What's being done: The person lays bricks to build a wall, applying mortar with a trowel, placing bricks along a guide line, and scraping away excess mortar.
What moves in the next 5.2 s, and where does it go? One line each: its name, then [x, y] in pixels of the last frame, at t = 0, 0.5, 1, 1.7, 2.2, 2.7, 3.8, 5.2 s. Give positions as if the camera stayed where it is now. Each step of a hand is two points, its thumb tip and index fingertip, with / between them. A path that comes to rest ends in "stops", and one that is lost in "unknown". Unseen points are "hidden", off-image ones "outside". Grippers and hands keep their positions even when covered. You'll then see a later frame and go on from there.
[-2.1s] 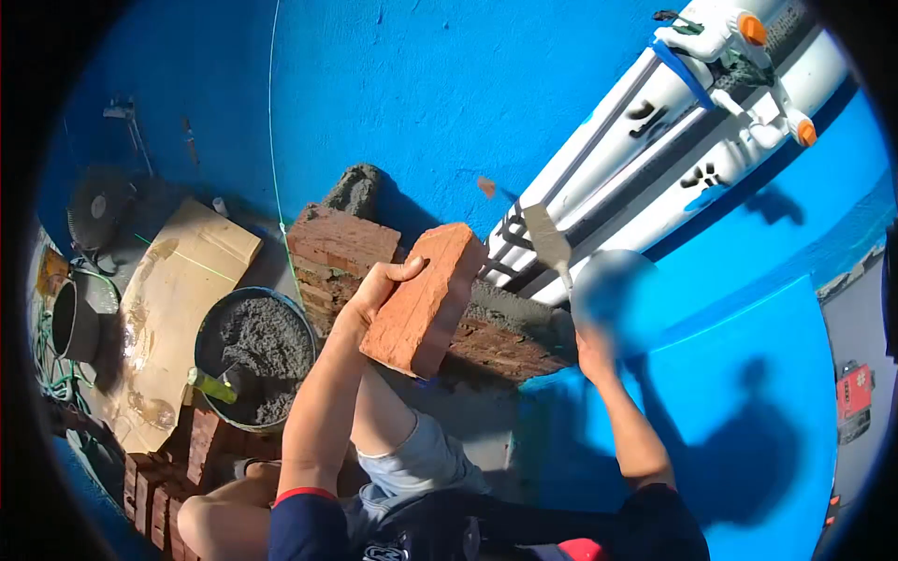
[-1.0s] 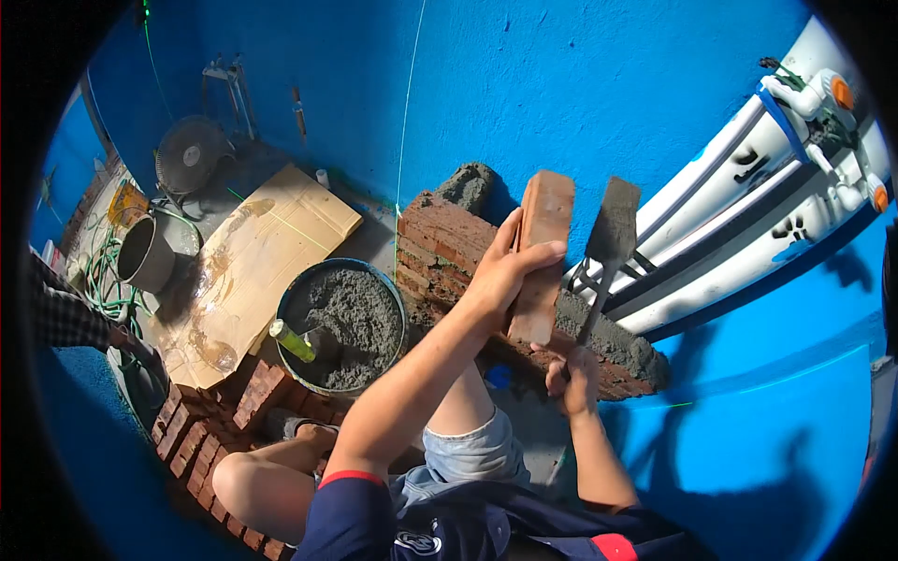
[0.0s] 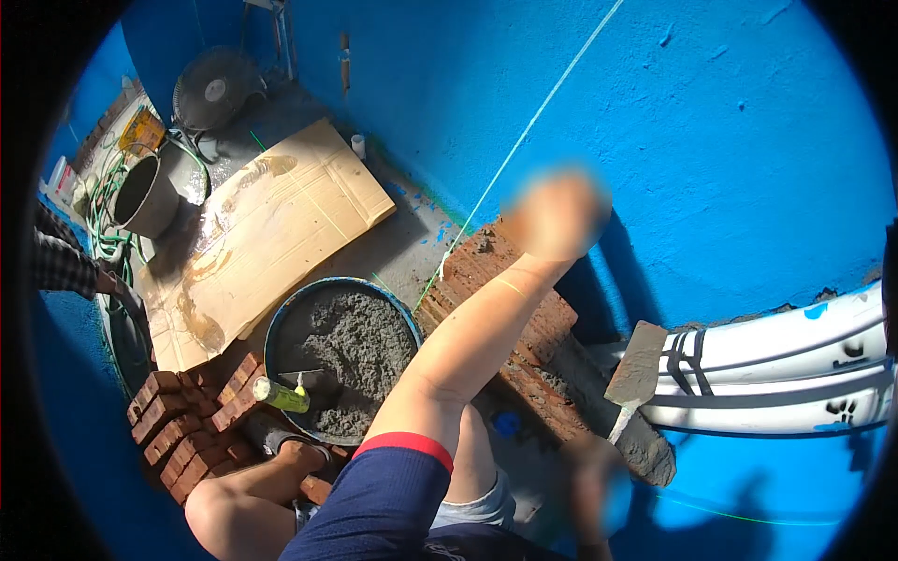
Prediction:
long steel brick trowel: [633, 383] [658, 358] [675, 364] [662, 379] [705, 345] [759, 345] [744, 344] [643, 406]
orange-red clay brick: [540, 222] [592, 236] [614, 375] [593, 375] [608, 350] [602, 332] [562, 369] [561, 203]
left hand: [587, 202]/[582, 194] [590, 258]/[594, 224] [629, 402]/[638, 312] [580, 417]/[612, 330] [588, 374]/[632, 303] [588, 357]/[630, 291] [541, 335]/[575, 329] [584, 226]/[567, 175]
right hand: [589, 474]/[563, 476] [622, 451]/[607, 457] [672, 451]/[668, 461] [656, 461]/[648, 472] [680, 463]/[676, 459] [692, 453]/[680, 446] [715, 467]/[695, 469] [603, 488]/[594, 497]

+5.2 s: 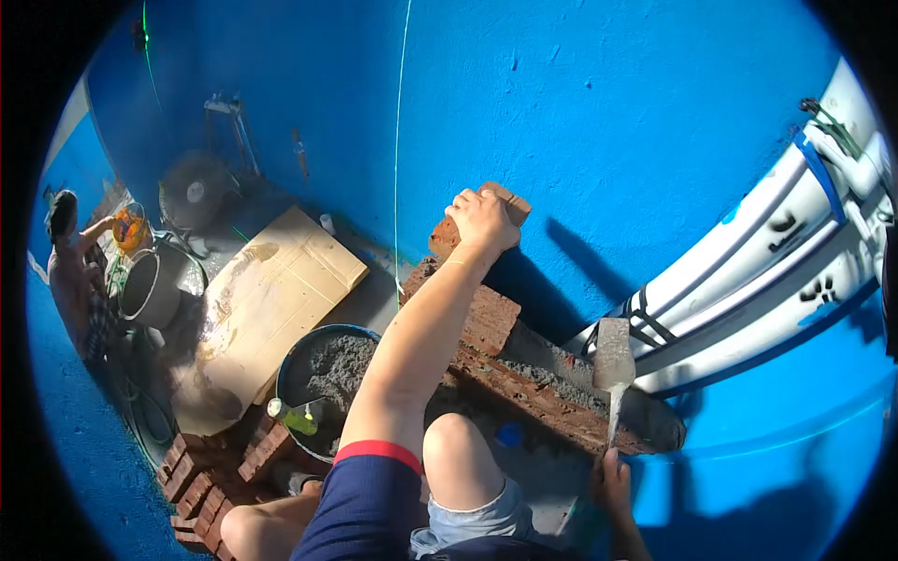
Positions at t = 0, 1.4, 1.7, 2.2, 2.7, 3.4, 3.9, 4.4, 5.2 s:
long steel brick trowel: [613, 370] [575, 355] [575, 356] [584, 342] [623, 306] [603, 315] [654, 281] [610, 330] [614, 307]
orange-red clay brick: [480, 223] [478, 228] [478, 230] [493, 217] [509, 340] [546, 361] [528, 371] [531, 388] [540, 329]
left hand: [504, 235]/[479, 200] [496, 230]/[474, 201] [499, 232]/[474, 200] [515, 247]/[486, 189] [469, 305]/[521, 304] [520, 324]/[560, 325] [507, 334]/[547, 333] [502, 356]/[547, 356] [554, 359]/[544, 279]
right hand: [600, 456]/[598, 470] [584, 430]/[575, 461] [584, 432]/[575, 463] [592, 425]/[583, 450] [658, 401]/[656, 413] [663, 382]/[661, 394] [683, 393]/[678, 411] [647, 400]/[652, 413] [649, 407]/[648, 420]

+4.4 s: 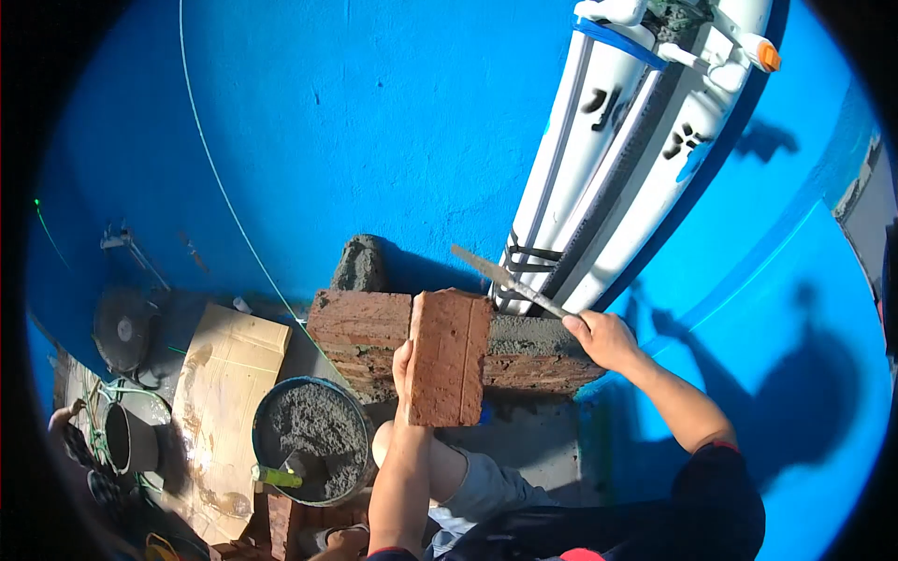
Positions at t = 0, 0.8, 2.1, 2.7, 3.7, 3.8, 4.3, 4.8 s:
long steel brick trowel: [502, 276] [481, 254] [475, 348] [433, 347] [439, 347] [443, 346] [450, 348] [445, 325]
orange-red clay brick: [449, 358] [423, 302] [350, 263] [347, 259] [347, 258] [347, 258] [349, 264] [347, 257]
left hand: [408, 341]/[452, 324] [452, 322]/[404, 259] [372, 259]/[328, 237] [369, 257]/[335, 240] [370, 253]/[334, 238] [370, 252]/[334, 239] [371, 263]/[335, 245] [381, 258]/[340, 241]
right hand: [568, 321]/[583, 331] [557, 325]/[570, 337] [503, 428]/[505, 453] [459, 418]/[462, 445] [463, 413]/[465, 441] [466, 412]/[466, 441] [470, 409]/[466, 438] [474, 392]/[469, 425]

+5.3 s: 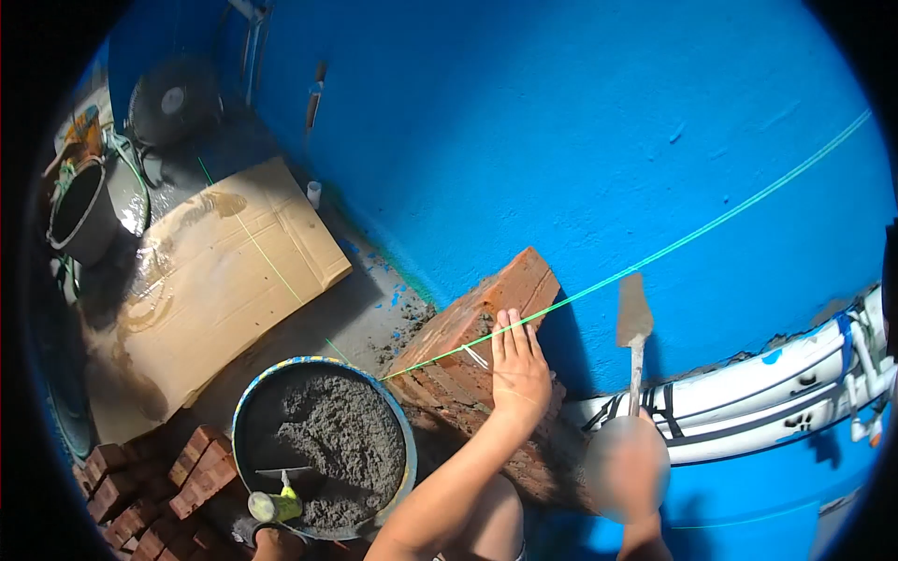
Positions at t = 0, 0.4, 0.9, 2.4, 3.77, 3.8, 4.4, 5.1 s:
long steel brick trowel: [634, 324] [575, 291] [581, 286] [562, 307] [515, 260] [512, 263] [529, 245] [616, 450]
left hand: [544, 364]/[524, 323] [548, 369]/[528, 328] [543, 365]/[529, 330] [551, 374]/[527, 325] [562, 375]/[544, 331] [562, 374]/[543, 330] [558, 371]/[540, 329] [543, 363]/[524, 320]
right hand: [603, 451]/[613, 429] [606, 410]/[605, 386] [627, 403]/[625, 376] [610, 400]/[604, 377] [554, 231]/[577, 223] [553, 232]/[577, 225] [580, 225]/[603, 217] [633, 510]/[614, 529]

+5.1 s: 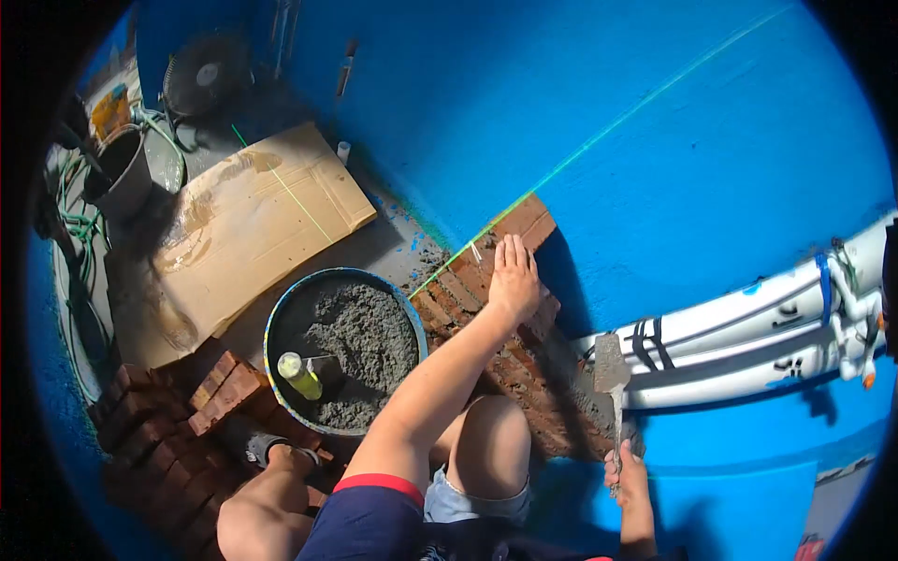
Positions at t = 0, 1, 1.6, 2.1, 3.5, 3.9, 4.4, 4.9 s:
long steel brick trowel: [612, 376] [627, 376] [596, 402] [625, 373] [593, 361] [573, 353] [605, 413] [618, 466]
stained brown-red clay brick: hidden hidden hidden hidden [221, 380] [112, 347] [573, 379] [596, 377]
left hand: [542, 283]/[526, 247] [137, 489]/[137, 473] [192, 498]/[194, 491] [177, 537]/[181, 534] [219, 386]/[208, 367] unknown
right hand: [629, 437]/[611, 457] [621, 449]/[610, 464] [620, 441]/[624, 445] [627, 438]/[619, 450] [569, 426]/[557, 441] [547, 418]/[537, 433] [560, 489]/[545, 496] [566, 516]/[559, 522]

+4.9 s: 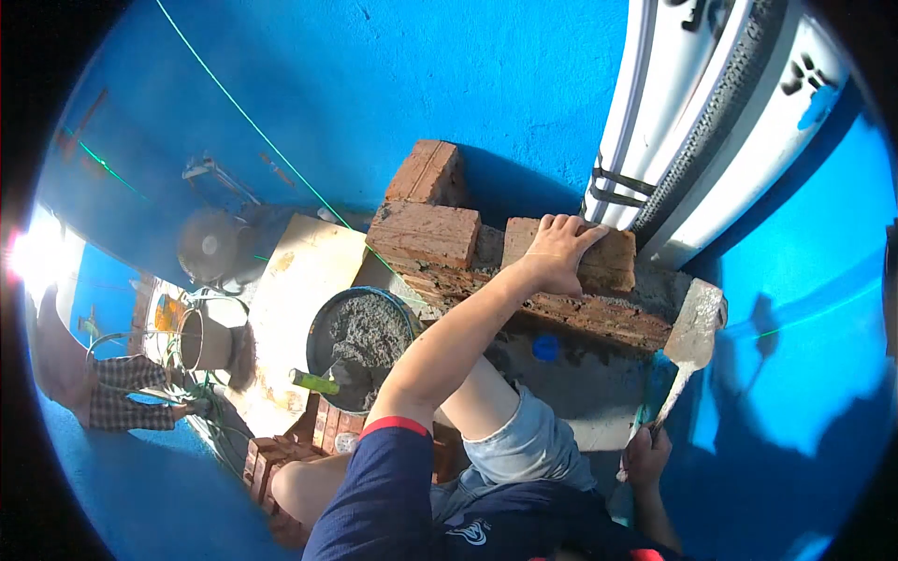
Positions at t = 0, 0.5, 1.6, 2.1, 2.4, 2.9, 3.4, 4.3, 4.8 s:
long steel brick trowel: [690, 344] [662, 328] [586, 198] [536, 219] [539, 227] [601, 352] [614, 334] [438, 266] [617, 274]
stained brown-red clay brick: [570, 255] [538, 249] stops
left hand: [576, 293]/[602, 225] [547, 284]/[574, 220] [488, 261]/[483, 229] [490, 259]/[484, 228] [492, 258]/[486, 227] [418, 317]/[419, 316] [358, 320]/[359, 318] [225, 391]/[223, 382] [255, 462]/[260, 461]
right hand: [639, 429]/[635, 439] [629, 415]/[626, 429] [625, 316]/[624, 285] [588, 307]/[585, 284] [590, 307]/[587, 284] [624, 416]/[636, 425] [662, 353]/[674, 345] [510, 274]/[538, 278] [691, 318]/[702, 332]

